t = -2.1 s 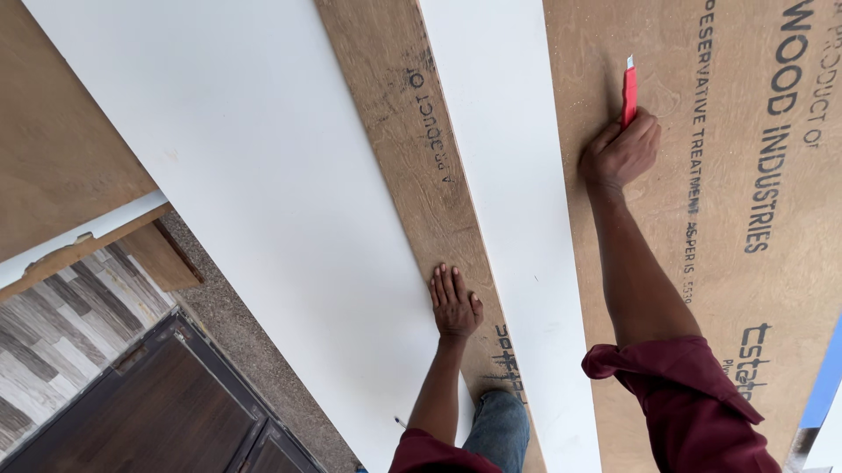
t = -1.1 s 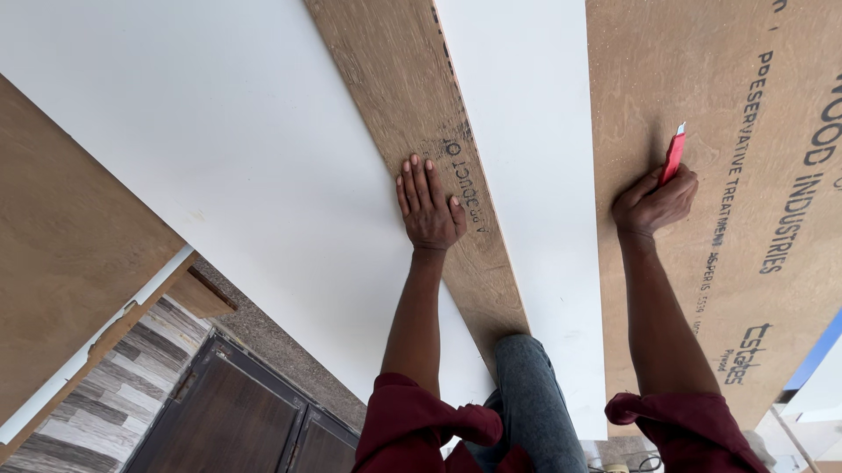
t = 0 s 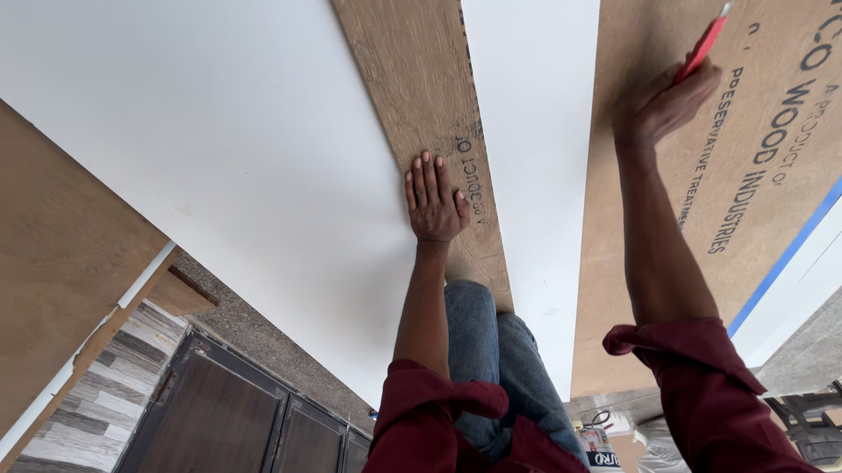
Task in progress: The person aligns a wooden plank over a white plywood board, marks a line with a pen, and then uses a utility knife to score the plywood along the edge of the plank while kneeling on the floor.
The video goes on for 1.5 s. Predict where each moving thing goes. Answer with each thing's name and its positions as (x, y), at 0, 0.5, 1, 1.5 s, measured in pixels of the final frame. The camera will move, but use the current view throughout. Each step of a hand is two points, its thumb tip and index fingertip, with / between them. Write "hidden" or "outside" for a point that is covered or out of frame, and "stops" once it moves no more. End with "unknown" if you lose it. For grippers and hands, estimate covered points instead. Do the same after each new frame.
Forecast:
red utility knife: (701, 49) outside outside outside
left hand: (468, 163)/(440, 114) (452, 44)/outside unknown

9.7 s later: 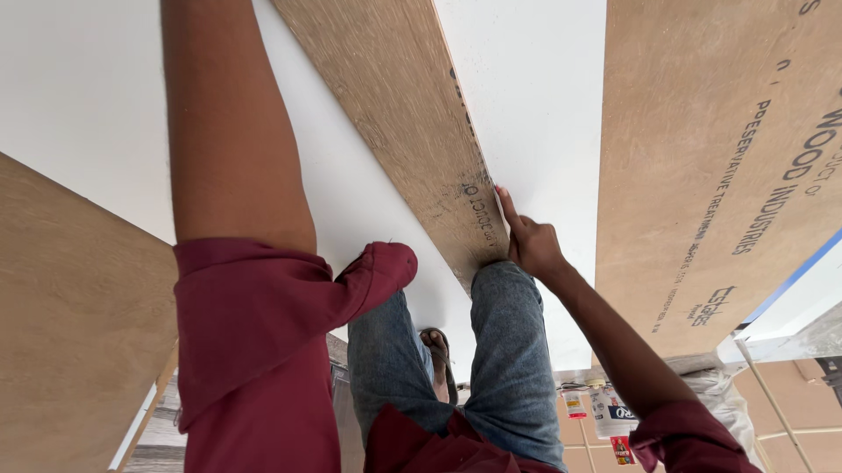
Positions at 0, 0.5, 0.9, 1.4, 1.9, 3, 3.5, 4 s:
red utility knife: hidden (716, 147) (767, 89) stops
narrow white laminate strip: (533, 66) (533, 66) (533, 66) (506, 28) (490, 9) hidden (728, 342) (728, 342)
right hand: (502, 211)/(492, 159) (722, 146)/(776, 105) (719, 21)/(795, 14) (539, 28)/(584, 90) (552, 42)/(544, 76) unknown

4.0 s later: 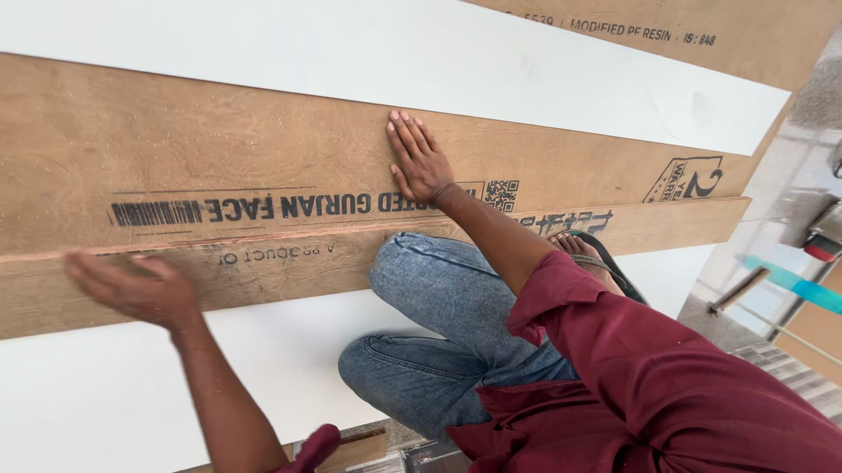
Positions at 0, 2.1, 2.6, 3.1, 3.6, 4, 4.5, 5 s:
narrow white laminate strip: (382, 53) hidden hidden hidden hidden outside stops
right hand: (387, 159)/(385, 111) (364, 148)/(358, 83) (371, 143)/(367, 84) (378, 172)/(375, 127) (374, 163)/(371, 115) (368, 153)/(363, 97) (363, 157)/(359, 97) (357, 161)/(354, 98)

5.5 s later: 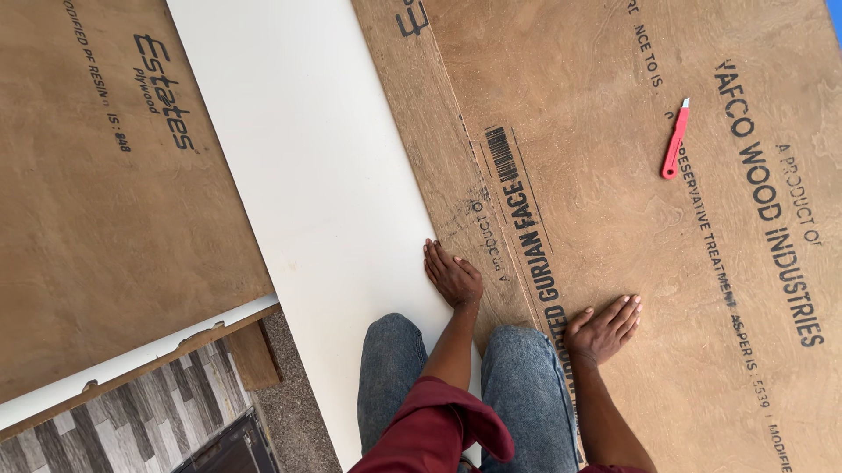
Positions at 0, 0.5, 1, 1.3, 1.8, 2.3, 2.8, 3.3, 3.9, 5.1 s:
right hand: (593, 293)/(642, 279) (594, 293)/(642, 276) (594, 293)/(643, 277) (594, 291)/(642, 276) (594, 290)/(642, 276) (594, 290)/(643, 276) (595, 295)/(642, 281) (595, 294)/(643, 281) (596, 294)/(643, 280) (599, 360)/(628, 334)

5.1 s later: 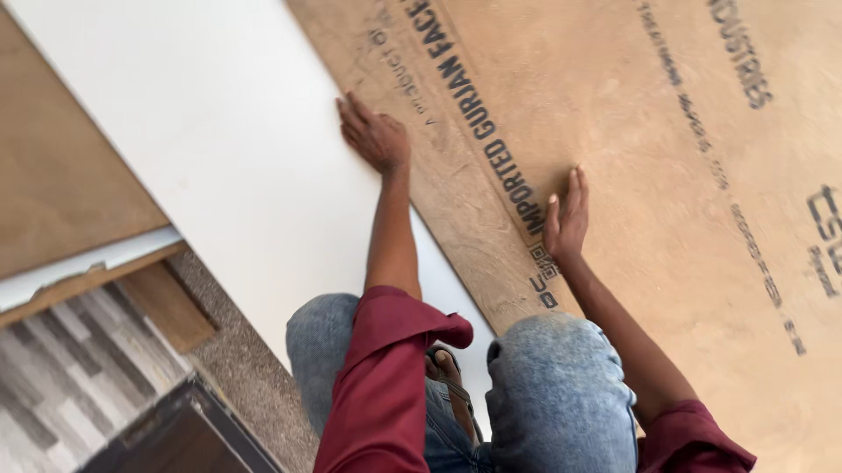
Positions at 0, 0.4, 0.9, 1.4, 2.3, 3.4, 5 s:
left hand: (373, 90)/(325, 57) (379, 104)/(353, 64) (401, 121)/(370, 72) outside outside outside unknown
right hand: (550, 177)/(574, 141) (608, 334)/(647, 314) (609, 320)/(664, 294) outside unknown

